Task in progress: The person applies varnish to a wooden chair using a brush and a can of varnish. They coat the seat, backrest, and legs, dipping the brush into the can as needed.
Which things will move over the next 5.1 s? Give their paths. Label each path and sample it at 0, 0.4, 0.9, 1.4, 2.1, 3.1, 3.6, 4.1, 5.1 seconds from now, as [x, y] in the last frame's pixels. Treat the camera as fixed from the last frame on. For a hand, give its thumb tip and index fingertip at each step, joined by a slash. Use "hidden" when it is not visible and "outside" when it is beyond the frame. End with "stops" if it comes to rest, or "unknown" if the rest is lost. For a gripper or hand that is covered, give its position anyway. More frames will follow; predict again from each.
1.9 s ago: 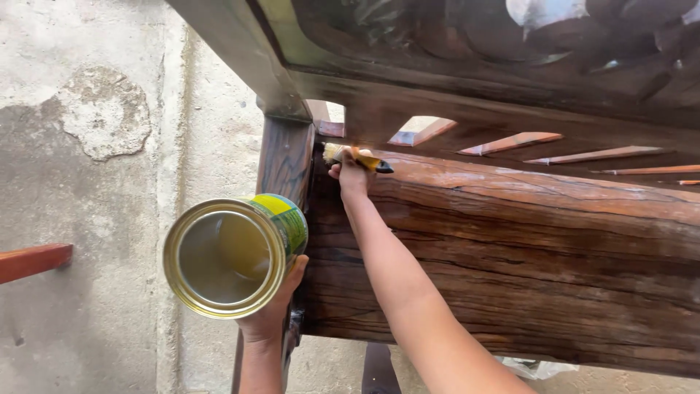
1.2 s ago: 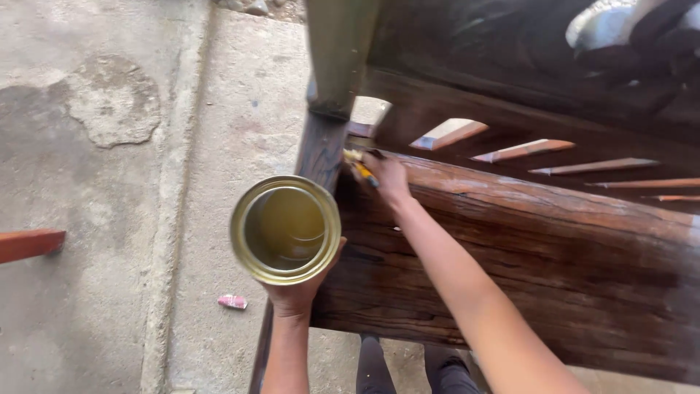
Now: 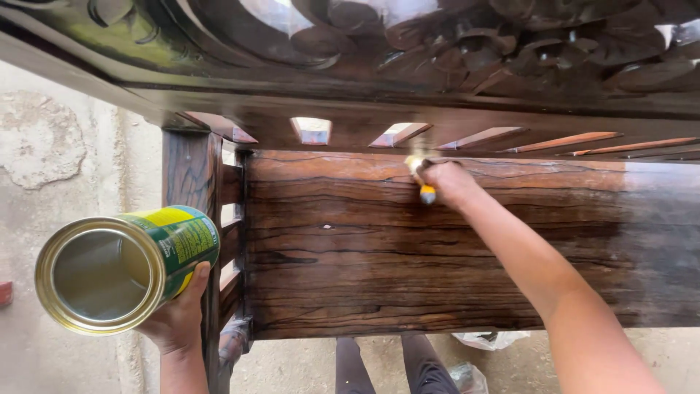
green and yellow varnish can: [127, 268] [111, 272] [109, 268] [108, 267] [109, 263] [115, 261] [113, 265] [111, 268] [134, 241]
paintbrush with yellow handle: [421, 181] [399, 175] [467, 182] [472, 177] [491, 192] [437, 180] [508, 175] [415, 166] [440, 206]
left hand: [204, 266]/[134, 263] [191, 269]/[113, 276] [180, 265]/[91, 281] [184, 266]/[103, 272] [186, 263]/[160, 253] [189, 257]/[145, 243] [184, 263]/[143, 254] [176, 265]/[84, 283] [216, 250]/[139, 240]
right hand: [417, 180]/[420, 181] [395, 186]/[396, 183] [458, 167]/[457, 166] [463, 161]/[458, 166] [486, 178]/[485, 181] [428, 175]/[429, 176] [502, 162]/[503, 174] [405, 152]/[409, 155] [424, 197]/[430, 203]

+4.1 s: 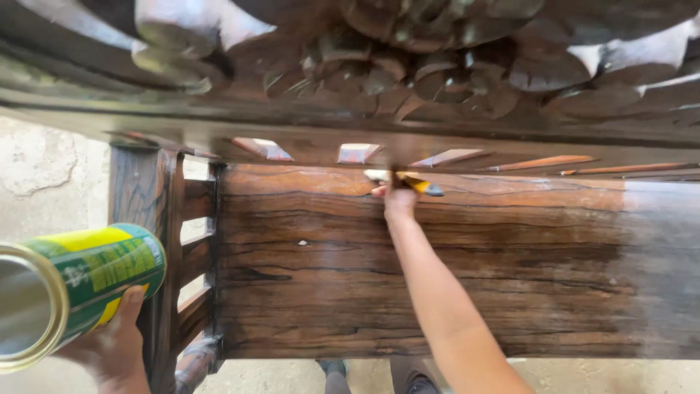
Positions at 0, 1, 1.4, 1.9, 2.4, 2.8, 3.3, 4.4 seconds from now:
green and yellow varnish can: [63, 293] [83, 268] [65, 279] [62, 284] [70, 277] [72, 273] [64, 273] [60, 272]
paintbrush with yellow handle: [405, 182] [425, 227] [263, 238] [356, 226] [300, 222] [374, 249] [256, 275] [294, 277]
left hand: [135, 290]/[33, 309] [171, 277]/[88, 266] [150, 290]/[81, 273] [134, 303]/[62, 277] [163, 288]/[66, 285] [167, 283]/[65, 284] [158, 286]/[88, 278] [160, 287]/[76, 281]
right hand: [394, 168]/[398, 170] [409, 216]/[416, 223] [243, 237]/[256, 237] [361, 235]/[362, 227] [291, 231]/[300, 226] [366, 254]/[379, 250] [242, 279]/[253, 273] [278, 274]/[290, 277]

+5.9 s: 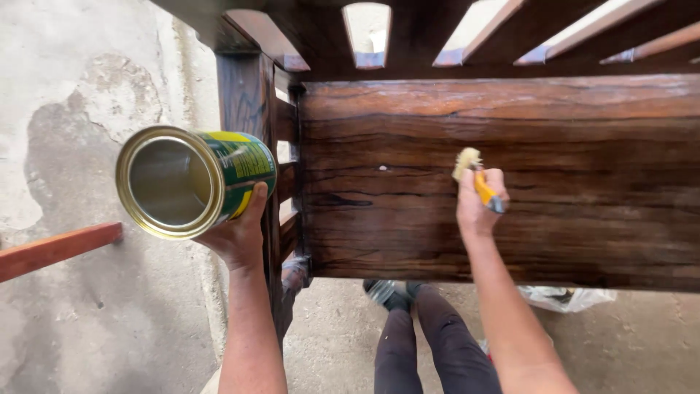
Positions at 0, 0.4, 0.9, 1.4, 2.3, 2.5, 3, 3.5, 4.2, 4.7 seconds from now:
green and yellow varnish can: [195, 181] [192, 180] [200, 178] [206, 180] [220, 191] [216, 189] [205, 180] [199, 173] [207, 176] [201, 173]
paintbrush with yellow handle: [479, 181] [319, 215] [302, 150] [320, 147] [320, 110] [341, 100] [325, 217] [309, 229] [342, 227] [324, 241]
left hand: [261, 184]/[181, 182] [260, 186]/[177, 186] [271, 188]/[205, 175] [276, 195]/[207, 185] [280, 200]/[270, 186] [278, 198]/[276, 188] [278, 189]/[218, 177] [270, 190]/[201, 181] [283, 187]/[221, 175] [273, 188]/[223, 176]
right hand: [468, 170]/[476, 177] [308, 216]/[320, 213] [293, 152]/[302, 145] [307, 156]/[313, 154] [305, 120]/[309, 111] [318, 104]/[324, 97] [307, 209]/[319, 214] [310, 219]/[303, 216] [329, 231]/[336, 232] [308, 250]/[315, 249]

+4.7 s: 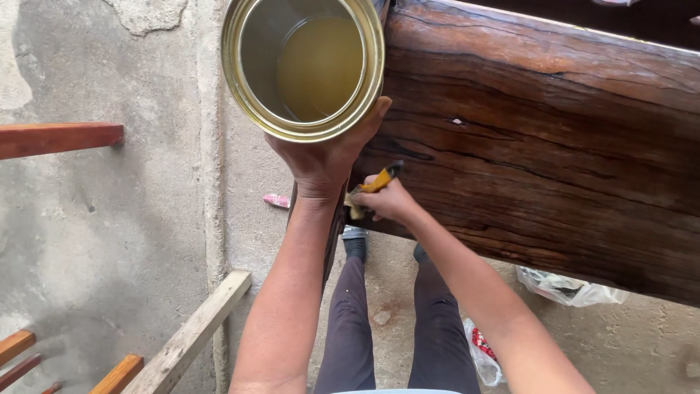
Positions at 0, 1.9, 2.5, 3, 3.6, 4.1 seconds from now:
green and yellow varnish can: [303, 62] [283, 80] [286, 79] [260, 92] [125, 253] [126, 319]
paintbrush with yellow handle: [373, 188] [379, 199] [379, 195] [384, 198] [462, 231] [300, 176]
left hand: [386, 104]/[327, 74] [276, 114]/[362, 97] [346, 103]/[323, 77] [352, 99]/[295, 83] [203, 249]/[178, 246] [188, 307]/[166, 304]
right hand: [354, 195]/[361, 195] [359, 207]/[367, 208] [360, 202]/[363, 193] [367, 203]/[375, 204] [415, 209]/[427, 210] [299, 194]/[315, 173]

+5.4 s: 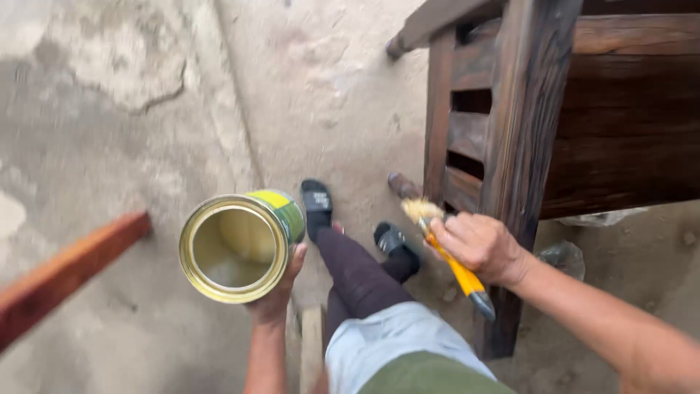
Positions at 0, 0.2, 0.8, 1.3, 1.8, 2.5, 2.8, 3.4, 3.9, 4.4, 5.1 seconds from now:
green and yellow varnish can: [241, 245] [236, 198] [259, 78] hidden hidden [373, 20] [375, 21] [377, 24] [379, 24] [379, 32] [381, 7]
paintbrush with yellow handle: [448, 255] [447, 249] [444, 232] [426, 225] [419, 203] [426, 179] [422, 166] [430, 171] [407, 157] [429, 130] [461, 91]
left hand: [299, 257]/[266, 243] [296, 216]/[262, 194] [300, 127]/[278, 67] unknown
right hand: [431, 248]/[432, 229] [435, 240]/[436, 220] [438, 216]/[446, 206] [431, 220]/[438, 219] [407, 183]/[406, 182] [440, 170]/[451, 173] [443, 164]/[451, 164] [441, 159]/[451, 165] [418, 151]/[425, 154] [443, 110]/[457, 118] [474, 63]/[479, 64]

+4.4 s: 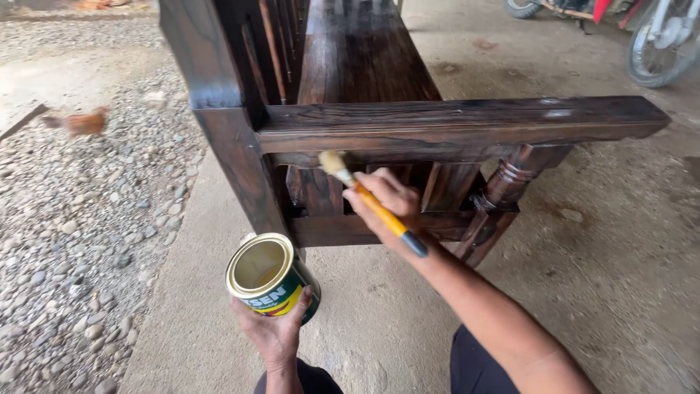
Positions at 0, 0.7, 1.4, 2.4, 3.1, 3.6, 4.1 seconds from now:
green and yellow varnish can: [272, 280] [249, 280] [250, 281] [276, 274] [307, 268] [316, 264] [321, 262]
paintbrush with yellow handle: [372, 201] [333, 186] [334, 183] [572, 212] [619, 170] [629, 168] [698, 170]
left hand: [309, 289]/[245, 277] [289, 288]/[223, 278] [291, 287]/[224, 280] [312, 285]/[250, 267] [340, 285]/[284, 254] [348, 280]/[293, 247] [352, 272]/[306, 239]
right hand: [350, 189]/[358, 172] [308, 174]/[309, 174] [326, 160]/[320, 170] [557, 177]/[558, 187] [593, 149]/[595, 155] [619, 147]/[628, 161] [672, 146]/[674, 152]

